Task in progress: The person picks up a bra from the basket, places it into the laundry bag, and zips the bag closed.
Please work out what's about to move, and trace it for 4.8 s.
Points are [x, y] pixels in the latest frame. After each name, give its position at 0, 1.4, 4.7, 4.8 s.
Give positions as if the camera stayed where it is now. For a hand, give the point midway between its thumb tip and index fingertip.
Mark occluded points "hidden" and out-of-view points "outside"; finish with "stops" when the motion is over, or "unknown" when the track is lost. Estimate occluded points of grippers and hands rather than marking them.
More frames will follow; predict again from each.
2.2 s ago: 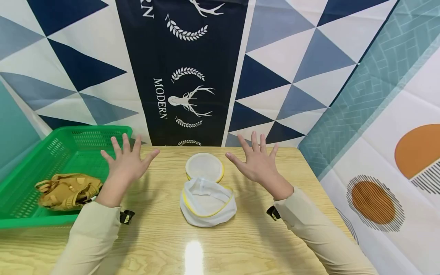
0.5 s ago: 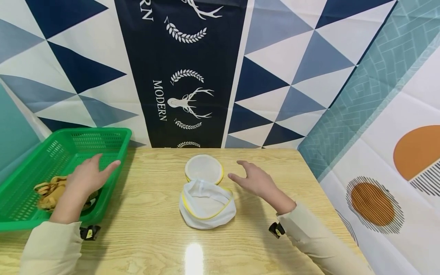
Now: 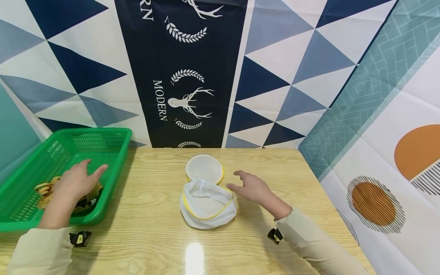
mustard yellow bra: [55, 195] [72, 196] hidden hidden
left hand: [104, 162] [77, 174] unknown
right hand: [238, 179] [234, 191] stops

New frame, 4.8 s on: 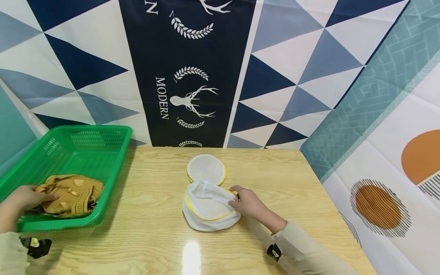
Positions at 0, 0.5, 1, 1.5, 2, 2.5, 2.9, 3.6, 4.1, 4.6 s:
mustard yellow bra: hidden [72, 196] [70, 192] [65, 185] [66, 179] [65, 172] [73, 167] [84, 163] [94, 162] [103, 163]

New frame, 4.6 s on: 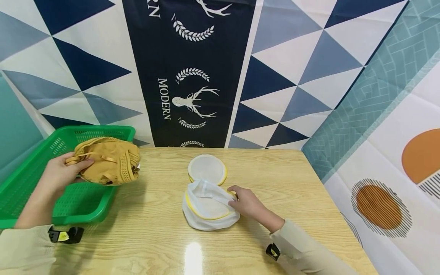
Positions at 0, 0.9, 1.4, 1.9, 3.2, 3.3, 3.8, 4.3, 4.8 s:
mustard yellow bra: [107, 161] [127, 162] [138, 163] [148, 165] [169, 168] [171, 168] [178, 171] [183, 173] [190, 175]
left hand: [98, 156] [119, 154] [130, 156] [141, 156] [163, 157] [164, 158] [171, 158] [178, 159] [185, 160]

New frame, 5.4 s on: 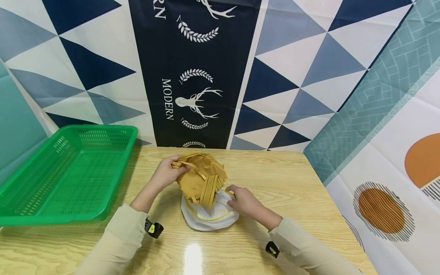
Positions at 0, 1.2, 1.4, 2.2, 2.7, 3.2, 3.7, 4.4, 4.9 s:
mustard yellow bra: [201, 179] [206, 184] [206, 186] [206, 190] [206, 193] [205, 194] stops
white mesh laundry bag with yellow zipper: [210, 212] [210, 216] [210, 217] [209, 219] stops
left hand: [196, 162] [201, 167] [202, 169] [205, 173] [206, 176] [205, 177] [206, 177] stops

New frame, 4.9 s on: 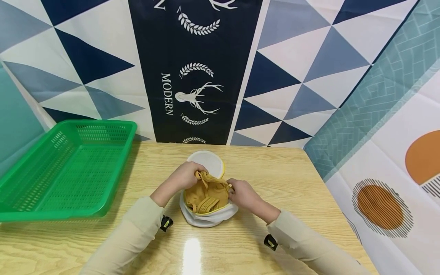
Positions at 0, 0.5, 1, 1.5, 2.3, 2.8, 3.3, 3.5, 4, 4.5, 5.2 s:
left hand: [208, 177] [211, 174] [209, 177] [206, 177] [191, 186] [196, 191] stops
right hand: [234, 188] [235, 190] [235, 190] [236, 190] [235, 189] [234, 187] [232, 188] [232, 188] [232, 189] [231, 189] [232, 198]

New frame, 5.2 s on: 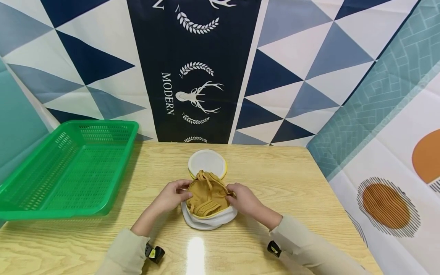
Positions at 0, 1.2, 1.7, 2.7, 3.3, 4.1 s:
right hand: [233, 197] [228, 188] [229, 189] [234, 188] [231, 192] [235, 195]

